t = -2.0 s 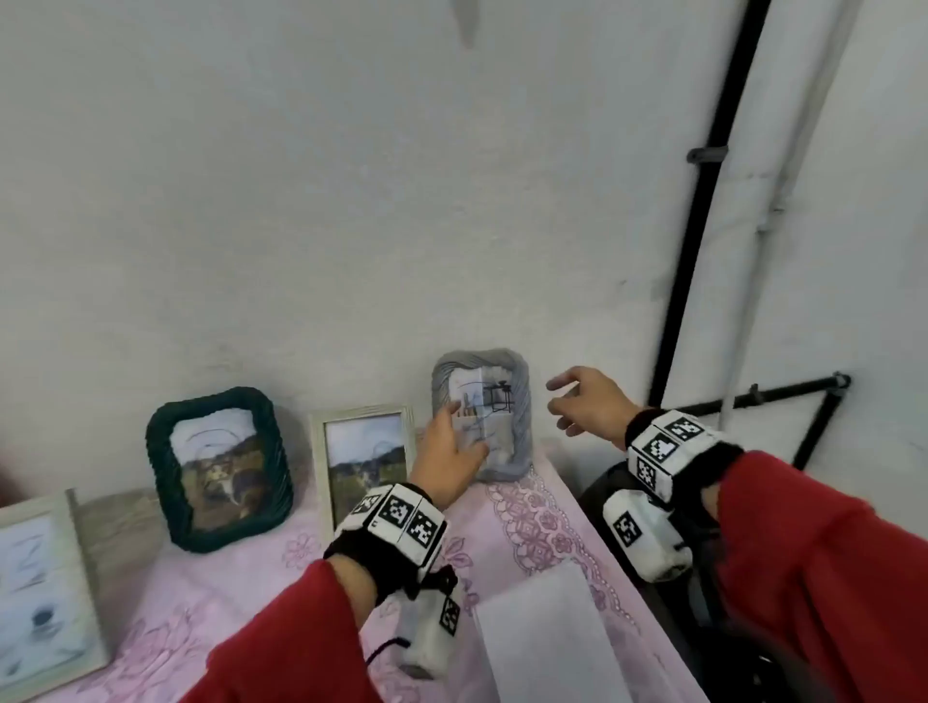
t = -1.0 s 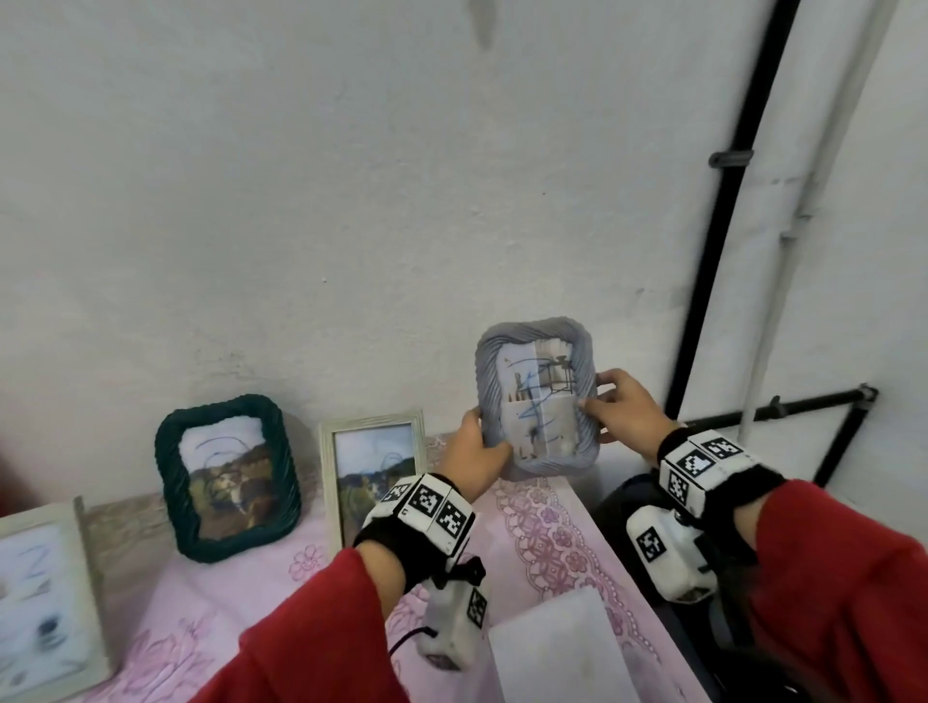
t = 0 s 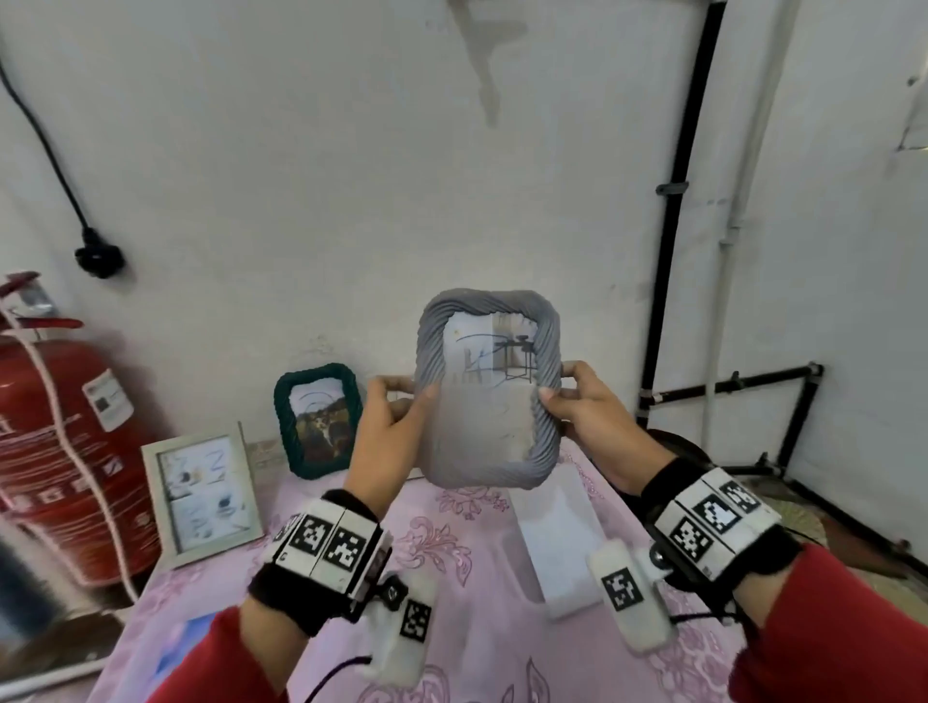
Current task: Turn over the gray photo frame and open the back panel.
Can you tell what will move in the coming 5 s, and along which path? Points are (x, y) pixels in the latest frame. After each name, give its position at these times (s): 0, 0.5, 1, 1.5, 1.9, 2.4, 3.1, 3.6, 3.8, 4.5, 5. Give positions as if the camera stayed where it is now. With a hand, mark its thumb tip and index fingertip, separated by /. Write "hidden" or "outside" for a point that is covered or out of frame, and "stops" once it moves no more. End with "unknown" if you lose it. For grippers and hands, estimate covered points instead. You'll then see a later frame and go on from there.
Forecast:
gray photo frame: (489, 388) (407, 500) (408, 583) (408, 601) (405, 600) (411, 628) (406, 670) stops
brown back panel: hidden hidden hidden hidden hidden (408, 628) (403, 669) stops
rounded photo of a room, white back: (489, 388) (407, 498) (406, 579) (402, 575) (381, 589) hidden hidden hidden hidden hidden hidden
left hand: (432, 383)/(420, 388) (341, 510)/(335, 512) (345, 593)/(329, 592) (432, 627)/(424, 581) (446, 619)/(417, 582) (336, 646)/(341, 600) (327, 691)/(355, 673) outside/(334, 677) outside/(333, 677) outside/(333, 681) outside/(333, 683)
right hand: (539, 388)/(538, 377) (462, 479)/(459, 463) (456, 563)/(454, 539) (458, 576)/(451, 559) (458, 567)/(420, 572) (460, 617)/(462, 566) (467, 666)/(454, 623) outside/(456, 617) outside/(461, 619) outside/(463, 622) (470, 686)/(462, 625)

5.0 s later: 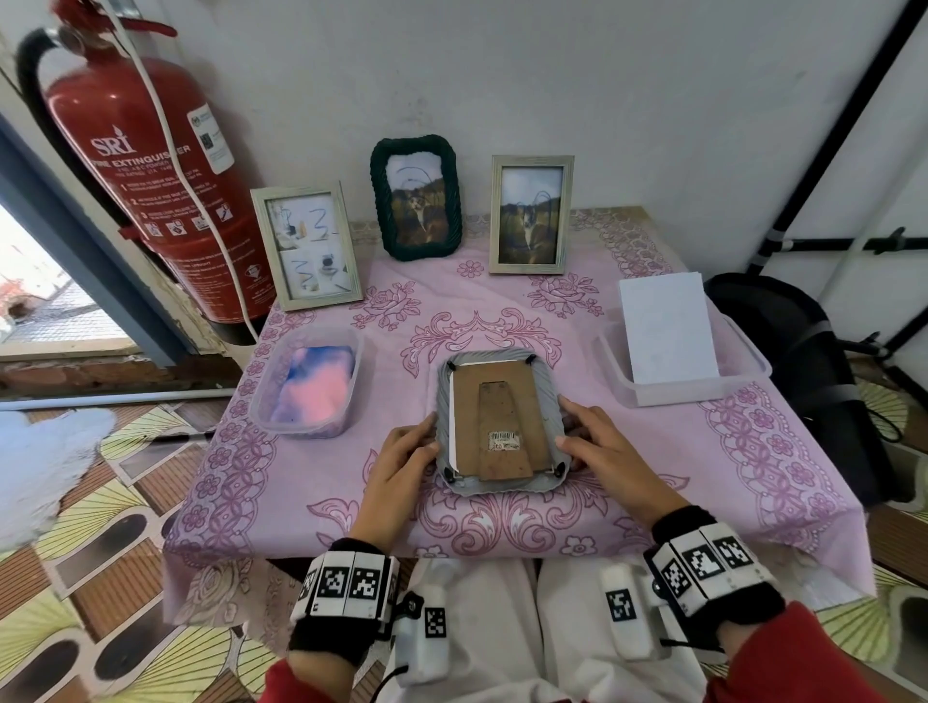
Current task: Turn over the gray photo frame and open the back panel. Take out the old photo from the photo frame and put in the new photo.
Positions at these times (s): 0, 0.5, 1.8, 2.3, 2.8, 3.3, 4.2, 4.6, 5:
brown back panel: (499, 420) (499, 423) (498, 423) (499, 422) (500, 422) (498, 423) (501, 418) (438, 409) (408, 430)
left hand: (432, 445)/(434, 414) (425, 438)/(434, 418) (451, 368)/(444, 367) (442, 371)/(441, 368) (440, 402)/(439, 374) (512, 441)/(478, 423) (476, 423)/(462, 390) (405, 424)/(390, 393) (374, 444)/(363, 421)
right hand: (555, 438)/(552, 395) (553, 423)/(551, 394) (523, 362)/(532, 361) (531, 360)/(531, 359) (552, 413)/(535, 374) (549, 436)/(537, 390) (546, 431)/(536, 394) (535, 434)/(533, 393) (535, 438)/(532, 393)

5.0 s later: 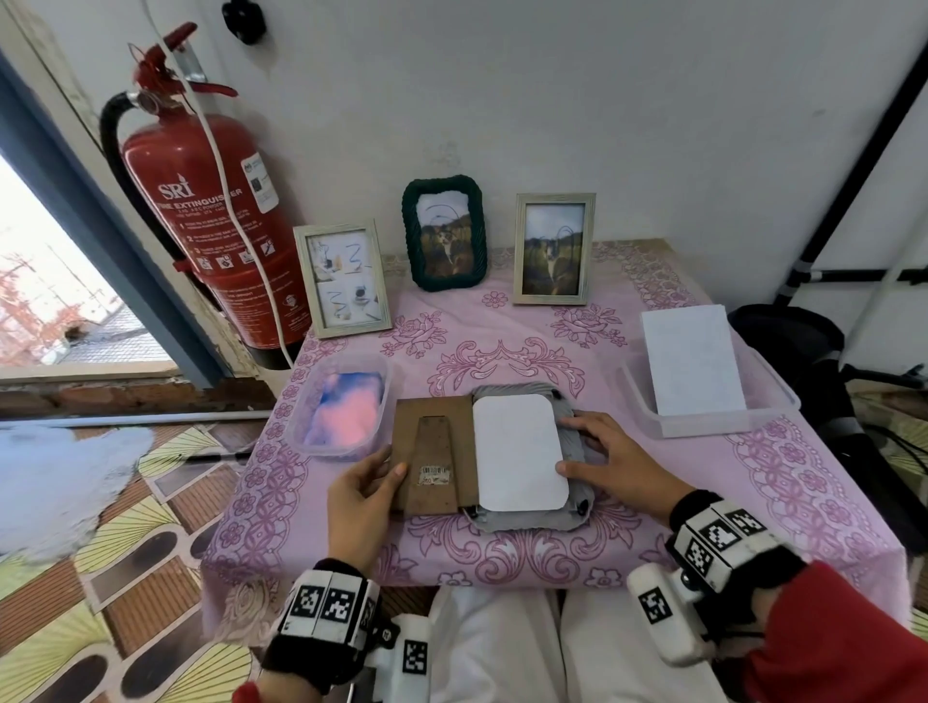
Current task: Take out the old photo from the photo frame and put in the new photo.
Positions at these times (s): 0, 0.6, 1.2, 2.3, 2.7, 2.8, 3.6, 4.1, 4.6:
brown back panel: (434, 455) (405, 453) (416, 455) (407, 445) stops
rounded photo of a room, white back: (519, 452) (519, 452) (519, 452) (495, 437) (489, 440) (490, 439) (536, 407) (613, 424) (673, 441)
clear plastic tray: (706, 399) (706, 399) (706, 399) (706, 399) (706, 399) (706, 399) (706, 399) (708, 404) (720, 420)
stack of white sheets: (693, 367) (693, 367) (693, 367) (693, 367) (693, 367) (693, 367) (693, 367) (701, 368) (710, 378)
left hand: (400, 468)/(390, 445) (373, 464)/(361, 444) (405, 464)/(413, 439) (462, 445)/(452, 447) (456, 448)/(443, 449) (456, 446)/(442, 447) (499, 423)/(490, 418) (572, 436)/(566, 429) (636, 458)/(621, 448)
right hand: (558, 467)/(555, 421) (558, 468)/(555, 422) (558, 467)/(555, 423) (557, 467)/(555, 422) (560, 467)/(554, 423) (561, 466)/(555, 422) (639, 419)/(618, 385) (728, 422)/(710, 418) (732, 439)/(716, 438)

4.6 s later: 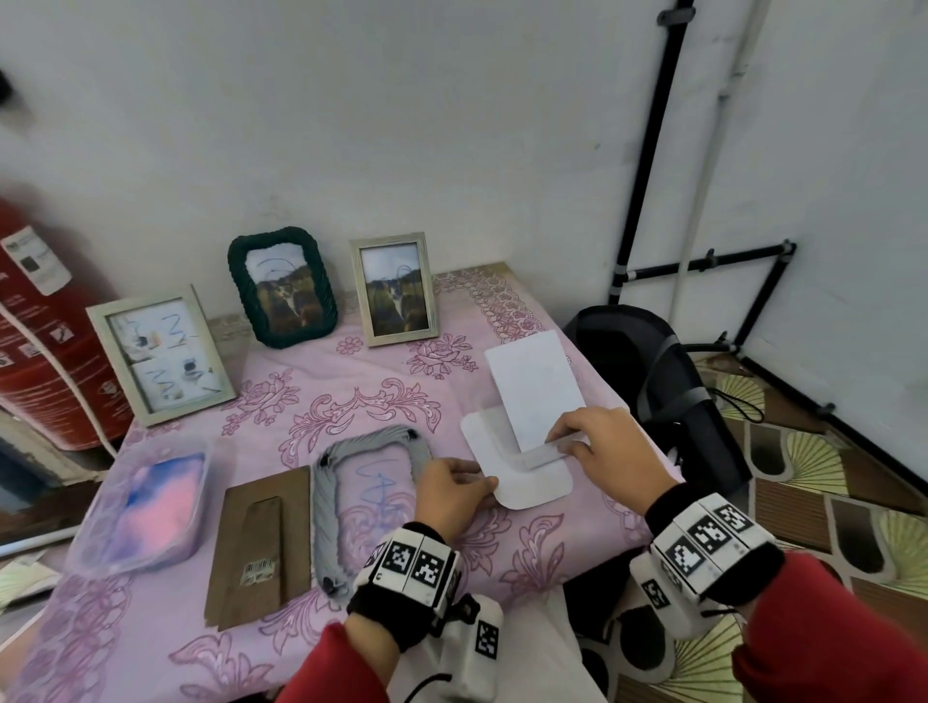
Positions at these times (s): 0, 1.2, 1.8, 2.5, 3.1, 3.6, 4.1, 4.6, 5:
rounded photo of a room, white back: (515, 458) (382, 510) stops
rounded photo with white back: hidden hidden (545, 377) (445, 301) (365, 391) (368, 482) (376, 502) stops
left hand: (491, 480)/(479, 473) (493, 356)/(491, 343) (494, 327)/(493, 323) (406, 290)/(397, 275) (331, 389)/(316, 368) (335, 492)/(320, 456) (345, 509)/(325, 476) (343, 515)/(328, 483) (317, 508)/(307, 480)
right hand: (562, 443)/(550, 446) (565, 328)/(560, 323) (550, 299)/(542, 293) (492, 296)/(490, 284) (401, 399)/(407, 353) (401, 487)/(401, 426) (410, 508)/(408, 445) (410, 510)/(396, 450) (409, 512)/(403, 452)

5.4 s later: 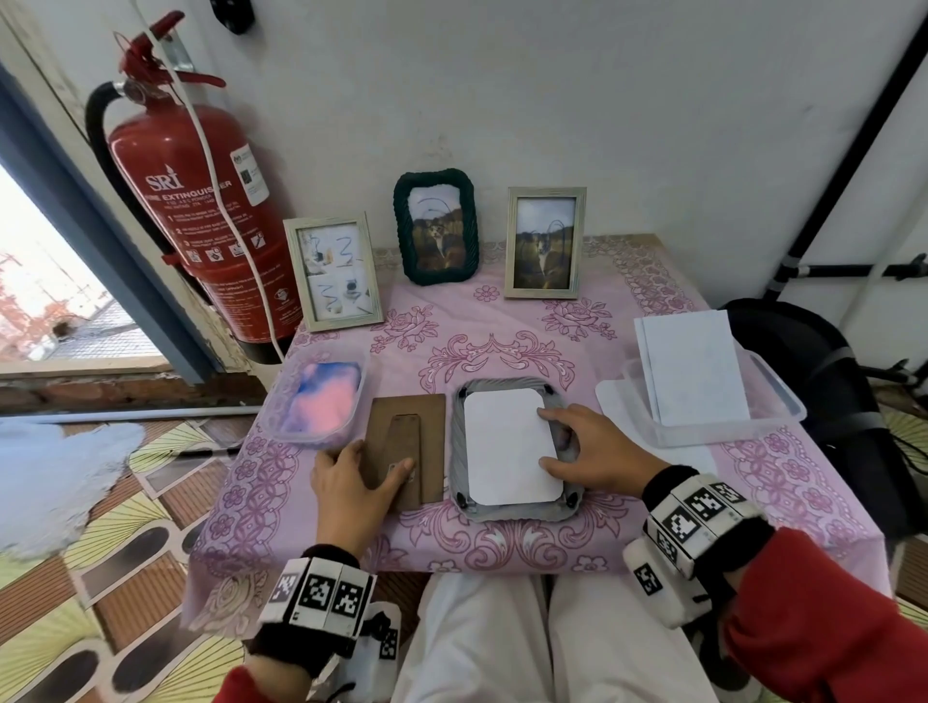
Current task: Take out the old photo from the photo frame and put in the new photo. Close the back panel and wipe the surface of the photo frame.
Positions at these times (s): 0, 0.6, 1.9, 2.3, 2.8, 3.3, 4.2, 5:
brown back panel: (403, 451) (410, 448) (490, 434) (506, 438) (513, 445) stops
rounded photo with white back: (510, 445) (511, 446) (549, 455) (549, 455) hidden hidden hidden hidden
left hand: (404, 463)/(369, 447) (426, 461)/(374, 437) (457, 431)/(448, 414) (473, 435)/(460, 419) (484, 444)/(470, 427) (484, 447)/(463, 421) (471, 447)/(468, 425) (456, 473)/(463, 462)
right hand: (539, 458)/(537, 406) (539, 459)/(535, 408) (544, 433)/(542, 402) (539, 437)/(542, 395) (540, 446)/(543, 403) (541, 447)/(545, 402) (550, 439)/(542, 413) (561, 459)/(544, 434)

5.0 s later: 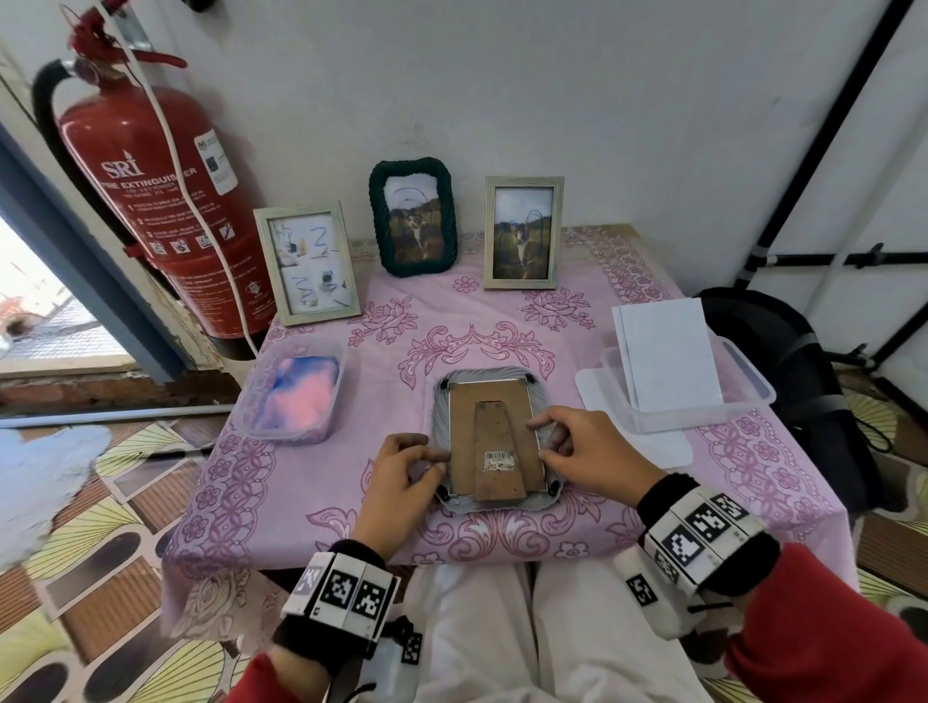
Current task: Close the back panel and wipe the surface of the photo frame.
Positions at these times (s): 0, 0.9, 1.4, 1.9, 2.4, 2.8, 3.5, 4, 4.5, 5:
left hand: (439, 465)/(446, 454) (455, 422)/(437, 400) (474, 435)/(439, 386) (473, 437)/(438, 388) (473, 437)/(441, 386) (472, 435)/(441, 386) (472, 436)/(445, 385) (472, 435)/(443, 384) (471, 435)/(444, 384) (460, 428)/(443, 398)
right hand: (543, 447)/(526, 424) (533, 409)/(532, 390) (516, 416)/(536, 379) (517, 417)/(535, 380) (517, 416)/(531, 380) (516, 417)/(534, 378) (516, 416)/(528, 370) (517, 416)/(523, 370) (517, 417)/(525, 369) (527, 416)/(531, 383)

